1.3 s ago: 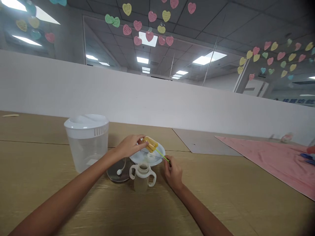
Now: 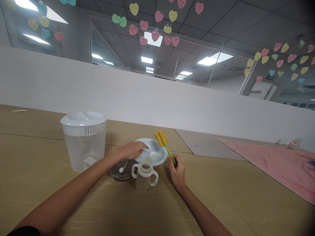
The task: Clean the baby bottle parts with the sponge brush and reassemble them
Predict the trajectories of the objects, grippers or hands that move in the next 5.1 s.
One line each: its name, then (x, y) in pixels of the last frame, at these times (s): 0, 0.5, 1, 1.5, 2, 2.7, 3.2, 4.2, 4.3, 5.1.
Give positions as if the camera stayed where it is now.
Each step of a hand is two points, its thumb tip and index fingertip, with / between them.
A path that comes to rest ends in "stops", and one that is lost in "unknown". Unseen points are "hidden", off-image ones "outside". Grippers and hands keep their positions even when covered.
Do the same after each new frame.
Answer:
clear silicone nipple: (147, 151) (151, 146) (146, 141) (120, 160) hidden hidden hidden hidden hidden hidden
left hand: (142, 151)/(149, 150) (149, 145)/(150, 144) (146, 136)/(145, 132) (120, 156)/(126, 155) (148, 154)/(150, 154) (152, 160)/(154, 165) (150, 159)/(152, 162) (149, 161)/(150, 163) (149, 161)/(150, 166) (152, 159)/(152, 159)

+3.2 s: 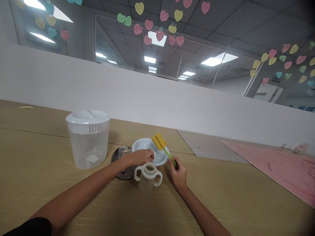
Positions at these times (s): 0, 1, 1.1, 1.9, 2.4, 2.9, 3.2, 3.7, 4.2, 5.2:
yellow sponge brush with green handle: (164, 149) (164, 149) (164, 149) (162, 150) (162, 150) (162, 151) (162, 150) (161, 151) (160, 152) (173, 147)
baby bottle with white handles: (148, 177) (148, 177) (148, 177) (148, 177) (148, 177) (148, 177) (148, 177) (148, 177) (148, 177) (147, 143)
white screw collar ring: (154, 155) (155, 155) (154, 156) (152, 157) (150, 155) (137, 148) (128, 143) (123, 159) stops
left hand: (152, 159)/(154, 162) (150, 161)/(151, 163) (150, 161)/(151, 166) (153, 159)/(154, 159) (154, 153)/(150, 157) unknown
right hand: (170, 160)/(169, 161) (169, 160)/(168, 161) (170, 160)/(168, 161) (168, 161)/(167, 161) (168, 161)/(166, 161) (168, 162)/(166, 160) (168, 161)/(167, 161) (167, 162)/(166, 161) (167, 162)/(166, 162) (174, 161)/(172, 155)

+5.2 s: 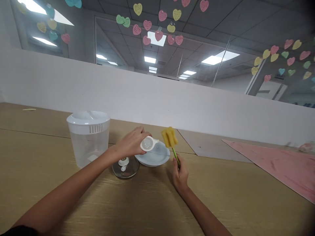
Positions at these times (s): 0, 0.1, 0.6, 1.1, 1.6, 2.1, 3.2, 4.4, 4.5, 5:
yellow sponge brush with green handle: (173, 147) (165, 149) (155, 146) (155, 152) (175, 144) (170, 156) stops
baby bottle with white handles: (147, 142) (143, 138) (140, 134) (148, 142) (136, 128) (155, 146) (150, 178) stops
thin wire straw brush: (158, 154) (158, 154) (158, 154) (158, 154) (158, 154) hidden (152, 156) stops
left hand: (146, 151)/(150, 140) (144, 143)/(148, 135) (139, 136)/(144, 130) (152, 143)/(155, 141) (134, 129)/(141, 127) (156, 153)/(157, 132) (131, 148)/(128, 150) (127, 157)/(128, 158) (126, 157)/(126, 158) (129, 155)/(128, 157)
right hand: (174, 161)/(172, 155) (170, 162)/(168, 156) (171, 161)/(165, 152) (167, 164)/(161, 155) (178, 157)/(175, 155) (173, 164)/(170, 163) (168, 162)/(165, 161) stops

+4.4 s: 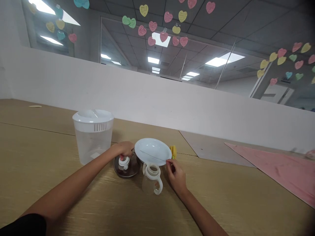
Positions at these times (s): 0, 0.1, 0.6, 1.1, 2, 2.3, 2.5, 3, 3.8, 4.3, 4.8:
bottle straw with white weight ball: (127, 164) (127, 164) (127, 164) (129, 157) (135, 142) (144, 138) (147, 141) (144, 145) (146, 147) (145, 148) (148, 149)
thin wire straw brush: (155, 157) (155, 157) (155, 156) (155, 157) (156, 156) (156, 155) (155, 156) (163, 149) (153, 158) stops
right hand: (168, 163)/(166, 163) (168, 163)/(166, 163) (168, 163)/(166, 163) (168, 163)/(166, 162) (169, 163)/(167, 162) (170, 161)/(168, 160) (167, 161)/(164, 160) (176, 166)/(172, 159) (164, 183)/(159, 175) (165, 182)/(160, 174) (166, 178)/(162, 170)

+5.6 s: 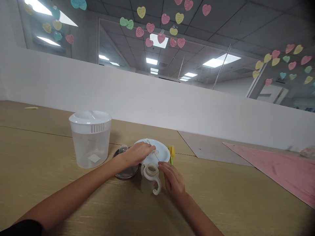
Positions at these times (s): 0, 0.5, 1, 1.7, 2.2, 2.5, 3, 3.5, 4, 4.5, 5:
bottle straw with white weight ball: (150, 145) (153, 143) (154, 145) (153, 151) (149, 145) (149, 144) (145, 145) (149, 141) (155, 151) (153, 151) (152, 166)
thin wire straw brush: (157, 157) (160, 159) (162, 159) (159, 159) (159, 156) (160, 155) (159, 155) (158, 158) stops
left hand: (148, 153)/(151, 154) (149, 155)/(153, 156) (153, 160)/(158, 161) (153, 152)/(154, 153) (149, 146)/(150, 147) (147, 145)/(149, 146) (139, 144)/(142, 146) (153, 147)/(151, 151) (163, 154)/(156, 158) (158, 154)/(151, 157) (152, 165)/(153, 160)
right hand: (165, 173)/(159, 166) (166, 173)/(159, 166) (166, 168)/(163, 158) (164, 172)/(161, 173) (169, 171)/(165, 178) (172, 169)/(169, 179) (173, 168)/(172, 177) (171, 164)/(168, 164) (167, 165)/(165, 165) stops

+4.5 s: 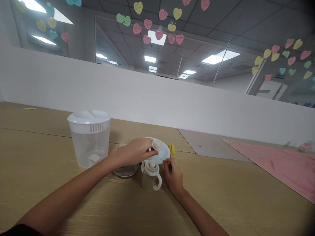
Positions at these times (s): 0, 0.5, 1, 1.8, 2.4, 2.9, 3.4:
white screw collar ring: (120, 162) (120, 162) (120, 162) (163, 161) (171, 174) (172, 177) (175, 177)
bottle straw with white weight ball: (153, 149) (153, 164) (151, 168) hidden hidden hidden hidden
left hand: (158, 152)/(152, 155) (153, 164)/(154, 158) (125, 156)/(127, 154) (153, 157)/(156, 158) (167, 161)/(162, 164) (168, 164)/(164, 168) (165, 164)/(162, 167)
right hand: (166, 163)/(164, 163) (166, 163)/(164, 163) (168, 162)/(165, 160) (168, 172)/(171, 160) (161, 176)/(170, 164) stops

